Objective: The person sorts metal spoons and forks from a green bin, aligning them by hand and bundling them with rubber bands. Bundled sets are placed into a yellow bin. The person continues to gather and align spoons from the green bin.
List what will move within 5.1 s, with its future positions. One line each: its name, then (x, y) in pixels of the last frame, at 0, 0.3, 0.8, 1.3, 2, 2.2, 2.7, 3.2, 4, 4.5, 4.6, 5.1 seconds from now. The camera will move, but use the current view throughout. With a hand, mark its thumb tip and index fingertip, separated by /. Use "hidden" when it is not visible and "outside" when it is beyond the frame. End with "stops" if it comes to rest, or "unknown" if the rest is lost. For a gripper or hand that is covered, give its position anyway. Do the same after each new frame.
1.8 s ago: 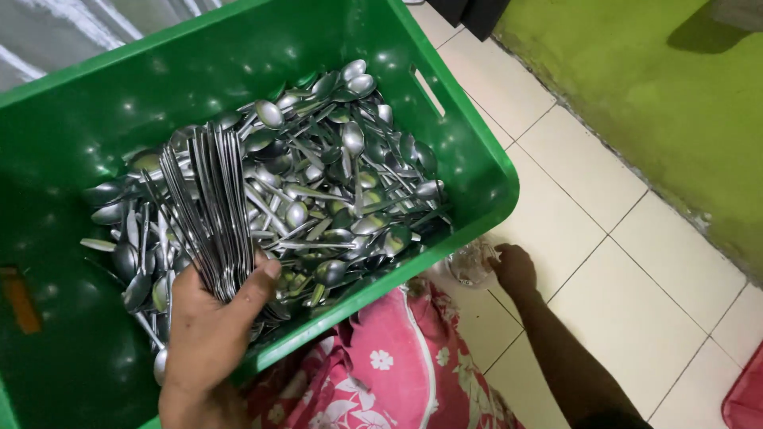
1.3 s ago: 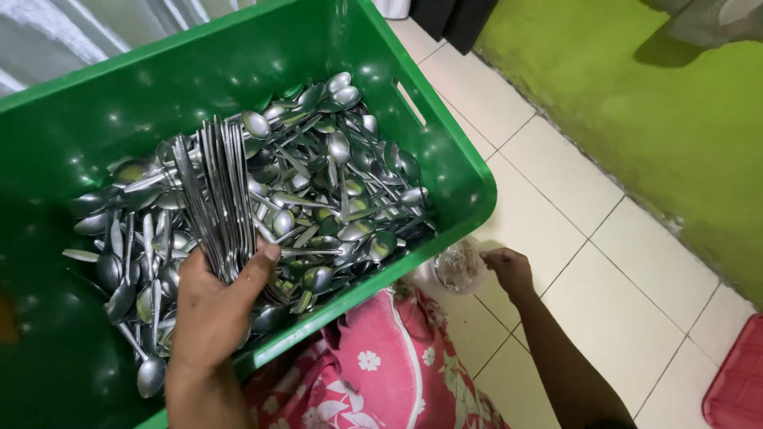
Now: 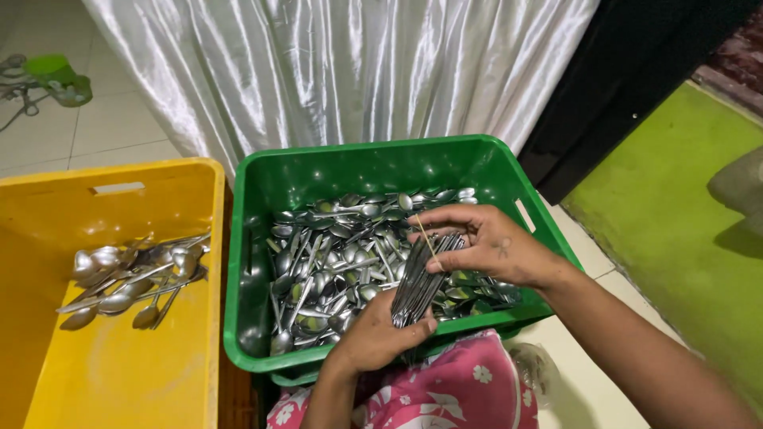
bundle of stacked metal cutlery: (420, 280) (415, 286) (439, 333) (328, 255) (373, 259) (423, 296) (374, 262) (359, 248) (433, 298) (384, 267) (389, 271) (389, 263)
yellow rubber band: (426, 238) (409, 258) (413, 316) (405, 277) (415, 255) (408, 264) (417, 243) (426, 238) (435, 280) (423, 280) (429, 280) (417, 254)
left hand: (431, 328)/(426, 322) (420, 329)/(421, 323) (438, 364)/(444, 355) (351, 291)/(354, 282) (392, 302)/(392, 297) (426, 332)/(427, 327) (389, 306)/(394, 294) (386, 289)/(384, 281) (428, 344)/(434, 333) (395, 313)/(397, 304) (397, 316)/(401, 308) (399, 309)/(403, 300)
right hand: (436, 269)/(411, 225) (419, 273)/(397, 249) (408, 313)/(382, 305) (520, 279)/(528, 311) (425, 253)/(419, 180) (402, 266)/(390, 198) (502, 215)/(517, 233) (521, 239)/(515, 182) (468, 230)/(449, 239) (517, 297)/(524, 323) (525, 297)/(534, 323) (447, 236)/(437, 204)

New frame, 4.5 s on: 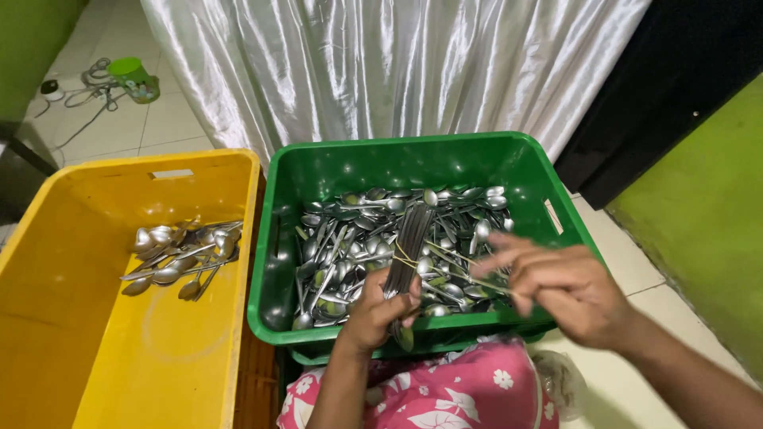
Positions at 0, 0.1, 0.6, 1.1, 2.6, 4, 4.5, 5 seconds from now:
bundle of stacked metal cutlery: (405, 257) (410, 262) (410, 254) (445, 297) (387, 306) (457, 279) (409, 276) (382, 246)
yellow rubber band: (441, 272) (447, 272) (438, 246) (451, 283) hidden hidden hidden hidden
left hand: (413, 302)/(415, 294) (415, 305)/(419, 298) (417, 299)/(422, 291) (430, 340)/(436, 333) (407, 332)/(409, 334) (452, 320)/(451, 313) (418, 319)/(412, 315) (403, 291)/(399, 291)
right hand: (534, 296)/(538, 321) (542, 295)/(548, 321) (468, 230)/(463, 199) (475, 237)/(462, 263) (519, 237)/(504, 215) (453, 254)/(439, 245) (691, 334)/(670, 324) (552, 385)/(553, 395)

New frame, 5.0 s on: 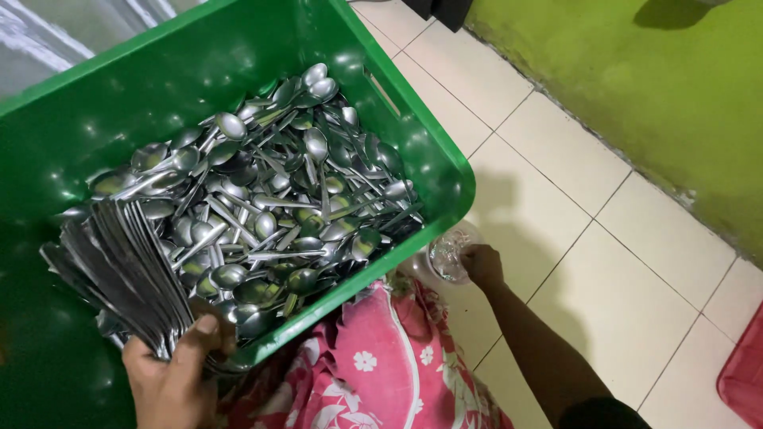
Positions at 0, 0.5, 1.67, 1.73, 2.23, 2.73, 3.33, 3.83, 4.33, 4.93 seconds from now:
bundle of stacked metal cutlery: (134, 286) (179, 266) outside outside outside outside outside outside outside (263, 425)
yellow rubber band: hidden (526, 259) outside outside outside outside outside outside outside outside
left hand: (205, 328)/(208, 322) (236, 310)/(242, 310) outside outside outside outside outside outside outside outside
right hand: (464, 257)/(468, 265) (533, 262)/(541, 258) outside outside (370, 422)/outside (444, 400)/(460, 409) outside/(38, 408) (425, 400)/(462, 421) (234, 400)/(250, 253) outside

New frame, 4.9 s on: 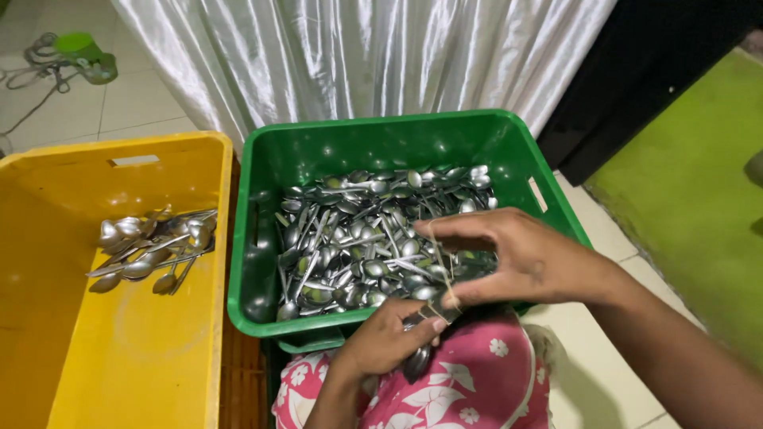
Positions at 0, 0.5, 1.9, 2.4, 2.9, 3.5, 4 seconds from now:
bundle of stacked metal cutlery: (444, 307) (384, 259) (432, 308) (458, 297) (428, 296) (427, 293) (435, 293)
yellow rubber band: (444, 276) (425, 283) (432, 301) (447, 291) (458, 299) (466, 296) (448, 285)
left hand: (438, 326)/(434, 341) (378, 281)/(389, 289) (442, 318)/(432, 332) (462, 316)/(450, 328) (426, 298)/(436, 318) (425, 295)/(440, 312) (437, 306)/(431, 321)
right hand: (452, 302)/(423, 232) (525, 283)/(515, 309) (432, 280)/(463, 285) (462, 258)/(468, 277) (504, 308)/(520, 324) (522, 296)/(517, 280) (460, 281)/(445, 256)

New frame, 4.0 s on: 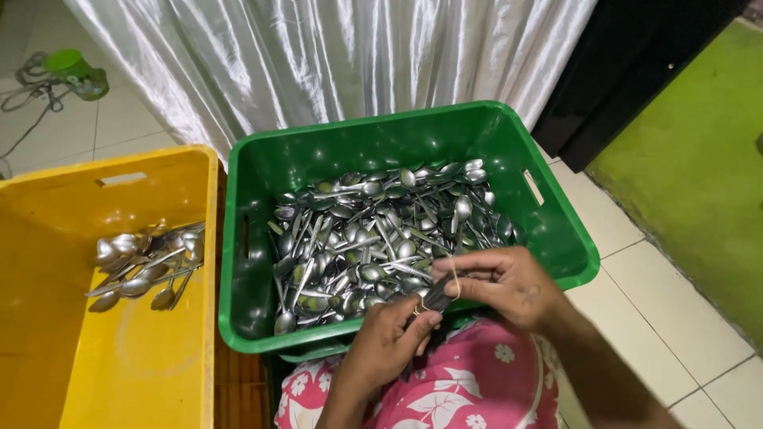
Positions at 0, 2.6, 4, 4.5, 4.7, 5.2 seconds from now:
bundle of stacked metal cutlery: (432, 303) (199, 409) hidden hidden hidden hidden
left hand: (434, 316)/(429, 332) (218, 419)/(210, 392) (198, 417)/(194, 404) (229, 406)/(228, 399) (214, 400)/(215, 396) (245, 250)/(250, 231)

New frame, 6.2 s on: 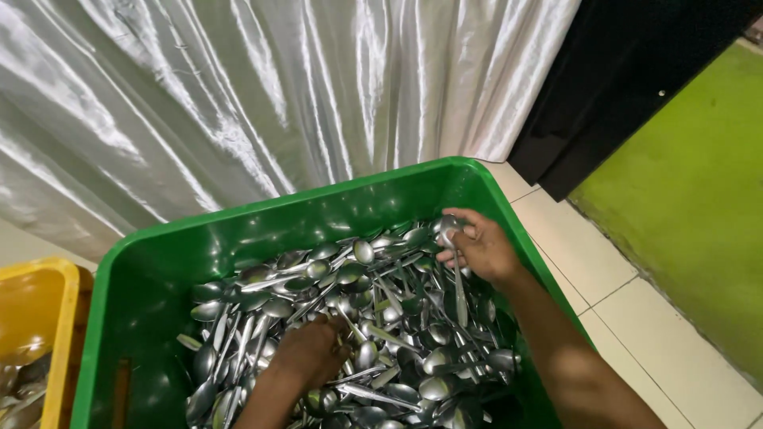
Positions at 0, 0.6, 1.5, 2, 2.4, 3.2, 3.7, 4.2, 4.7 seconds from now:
small bunch of metal spoons: (457, 262) (431, 222) (536, 214) (471, 243) (364, 292) (354, 341) (355, 379) (360, 342) (381, 344)
handful of metal spoons: hidden hidden (387, 244) (374, 251) (297, 258) (276, 292) (298, 297) (279, 306) (291, 313)
left hand: (345, 348)/(341, 332) (356, 346)/(343, 325) (405, 249)/(402, 243) (355, 276)/(349, 285) (303, 303)/(320, 317) (277, 334)/(297, 344) (295, 341)/(322, 336) (280, 351)/(298, 358) (281, 358)/(293, 371)
right hand: (450, 233)/(446, 216) (421, 230)/(436, 223) (553, 165)/(559, 165) (468, 210)/(466, 190) (358, 278)/(362, 266) (359, 287)/(347, 246) (339, 316)/(330, 277) (382, 282)/(361, 270) (398, 275)/(379, 257)

